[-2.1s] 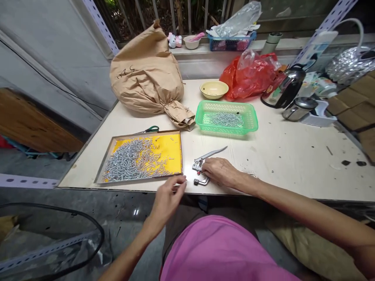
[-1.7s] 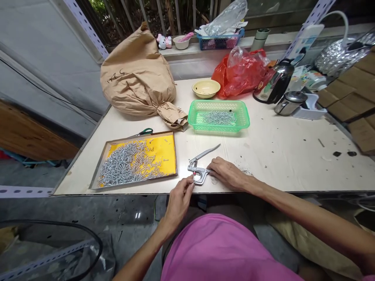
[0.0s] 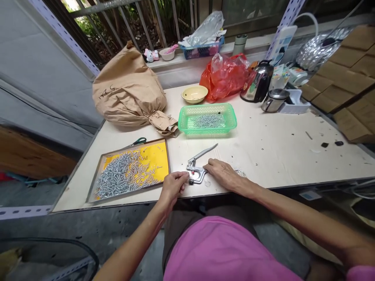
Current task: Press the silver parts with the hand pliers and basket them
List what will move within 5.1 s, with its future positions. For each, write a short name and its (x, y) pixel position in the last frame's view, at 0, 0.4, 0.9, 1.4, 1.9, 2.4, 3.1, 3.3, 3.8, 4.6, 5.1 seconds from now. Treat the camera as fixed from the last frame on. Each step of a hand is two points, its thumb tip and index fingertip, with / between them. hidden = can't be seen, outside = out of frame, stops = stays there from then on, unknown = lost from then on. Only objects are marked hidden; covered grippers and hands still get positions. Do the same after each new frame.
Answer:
silver hand pliers: (200, 166) (200, 170) (199, 172) (200, 174) (200, 176) (200, 176) (208, 170) (209, 170) (200, 172) (193, 178) (193, 178)
small silver part: (190, 176) (193, 182) (193, 184) (194, 188) (194, 189) (193, 189) hidden hidden hidden hidden hidden
left hand: (191, 173)/(188, 176) (197, 180)/(192, 184) (199, 185)/(192, 190) (200, 187)/(193, 192) (196, 187)/(190, 195) (191, 187)/(189, 196) (209, 179)/(209, 167) (210, 175)/(208, 172) (213, 182)/(215, 172) (156, 171)/(159, 168) (159, 169)/(160, 171)
right hand: (209, 170)/(206, 172) (211, 175)/(208, 177) (211, 178)/(208, 180) (209, 183)/(200, 159) (210, 183)/(202, 164) (210, 180)/(204, 165) (215, 179)/(215, 170) (213, 174)/(214, 171) (212, 165)/(213, 162) (178, 182)/(178, 184) (197, 161)/(194, 159)

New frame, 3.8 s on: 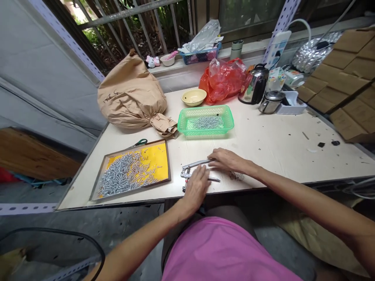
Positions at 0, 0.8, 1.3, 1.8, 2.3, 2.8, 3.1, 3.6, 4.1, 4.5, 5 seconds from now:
silver hand pliers: (197, 172) (187, 176) (188, 176) (196, 173) (196, 174) (195, 175) (195, 175) (204, 171) (204, 170) (193, 176) (188, 177)
left hand: (210, 181)/(212, 172) (156, 171)/(159, 168) (158, 168)/(160, 171) (188, 183)/(183, 188) (188, 186)/(184, 190) (190, 186)/(185, 192) (193, 183)/(190, 181) (204, 180)/(203, 168) (204, 175)/(202, 167) (217, 193)/(216, 180) (161, 181)/(165, 178)
right hand: (209, 165)/(211, 162) (177, 180)/(176, 183) (195, 160)/(192, 158) (209, 180)/(207, 182) (210, 181)/(207, 182) (206, 184)/(201, 163) (206, 181)/(204, 168) (210, 178)/(208, 169) (209, 173)/(208, 167) (204, 159)/(204, 158) (185, 189)/(185, 192)

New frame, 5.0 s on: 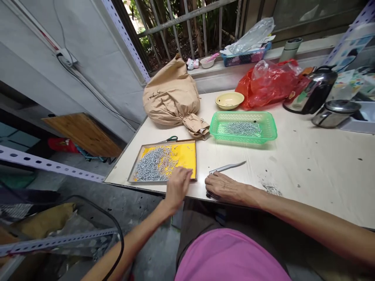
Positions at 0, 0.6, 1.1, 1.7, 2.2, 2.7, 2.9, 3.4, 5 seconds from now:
silver hand pliers: (221, 180) (215, 178) (219, 176) (222, 159) (223, 158) (222, 157) (225, 168) (228, 178) (227, 178)
small silver part: hidden hidden (195, 157) (201, 177) (201, 172) (201, 171) (209, 174) (217, 187) (217, 190)
left hand: (192, 177)/(195, 176) (186, 148)/(188, 150) (195, 160)/(195, 161) (204, 178)/(200, 182) (204, 174)/(201, 174) (206, 173)/(202, 174) (214, 174)/(209, 177) (222, 187)/(214, 193) (223, 193)/(217, 193)
right hand: (213, 191)/(212, 194) (210, 174)/(209, 177) (222, 180)/(221, 181) (227, 166)/(226, 166) (214, 184)/(211, 185) (227, 166)/(227, 165) (238, 177)/(235, 179) (245, 188)/(240, 190) (238, 194)/(233, 169)

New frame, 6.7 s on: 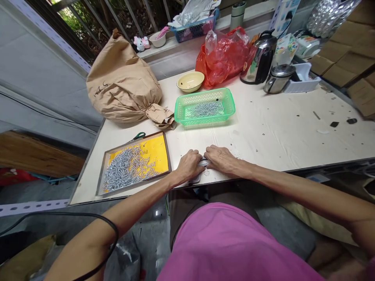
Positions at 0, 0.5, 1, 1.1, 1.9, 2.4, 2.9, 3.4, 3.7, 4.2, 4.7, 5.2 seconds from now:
silver hand pliers: (203, 164) (201, 163) (194, 166) stops
small silver part: hidden hidden (187, 180) (187, 179) (151, 123) hidden hidden hidden hidden hidden hidden hidden
left hand: (204, 167)/(201, 164) (204, 170)/(202, 159) (190, 178)/(183, 186) (191, 176)/(184, 185) (150, 126)/(153, 125) (147, 162)/(148, 163) (149, 163)/(152, 162) (154, 166)/(155, 166) (152, 166)/(154, 166) (181, 177)/(182, 179) (190, 187)/(193, 189) (182, 177)/(181, 181)
right hand: (208, 165)/(208, 161) (207, 169)/(205, 158) (205, 150)/(205, 153) (204, 148)/(204, 151) (205, 149)/(205, 152) (206, 150)/(205, 153) (206, 150)/(205, 153) (206, 150)/(206, 153) (206, 151)/(205, 153) (206, 149)/(204, 152) (204, 144)/(203, 148) (206, 171)/(206, 172)

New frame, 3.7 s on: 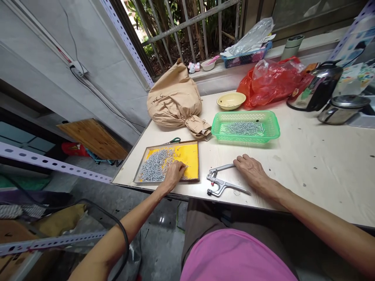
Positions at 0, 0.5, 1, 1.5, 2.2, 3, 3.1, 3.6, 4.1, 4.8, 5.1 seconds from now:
silver hand pliers: (222, 180) (221, 178) (223, 177) (222, 177) (221, 176) (220, 177) (220, 177) (227, 176) (234, 176) (223, 179) (221, 181)
left hand: (184, 167)/(185, 168) (212, 185)/(211, 187) (219, 197)/(222, 201) (212, 185)/(210, 189) (216, 189)/(210, 193) (216, 190)/(211, 193) (216, 189)/(211, 193) (227, 185)/(226, 173) (234, 180)/(233, 175) (248, 196)/(252, 188) (250, 204)/(254, 195)
right hand: (241, 166)/(239, 169) (241, 164)/(238, 167) (239, 159)/(238, 163) (239, 187)/(238, 188) (239, 183)/(239, 186) (235, 188)/(225, 161) (235, 188)/(226, 161) (235, 185)/(233, 171) (239, 179)/(240, 176) (238, 166)/(239, 166) (222, 175)/(223, 175)

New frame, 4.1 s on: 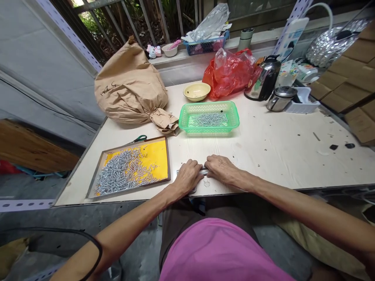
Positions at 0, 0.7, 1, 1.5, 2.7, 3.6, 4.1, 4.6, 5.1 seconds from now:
silver hand pliers: (203, 172) (192, 176) (190, 179) (187, 180) (192, 174) (192, 175) (192, 175) stops
small silver part: hidden hidden hidden hidden (179, 182) (182, 187) stops
left hand: (203, 175)/(202, 170) (215, 190)/(218, 181) (217, 197)/(220, 187) (149, 172)/(153, 170) (179, 182)/(179, 185) (185, 186)/(182, 192) stops
right hand: (207, 173)/(208, 170) (206, 161)/(207, 160) (191, 173)/(192, 173) (180, 162)/(179, 164) (205, 181)/(202, 182) (206, 182)/(201, 183) (206, 183)/(201, 183) (203, 185)/(196, 160) (203, 182)/(198, 169)

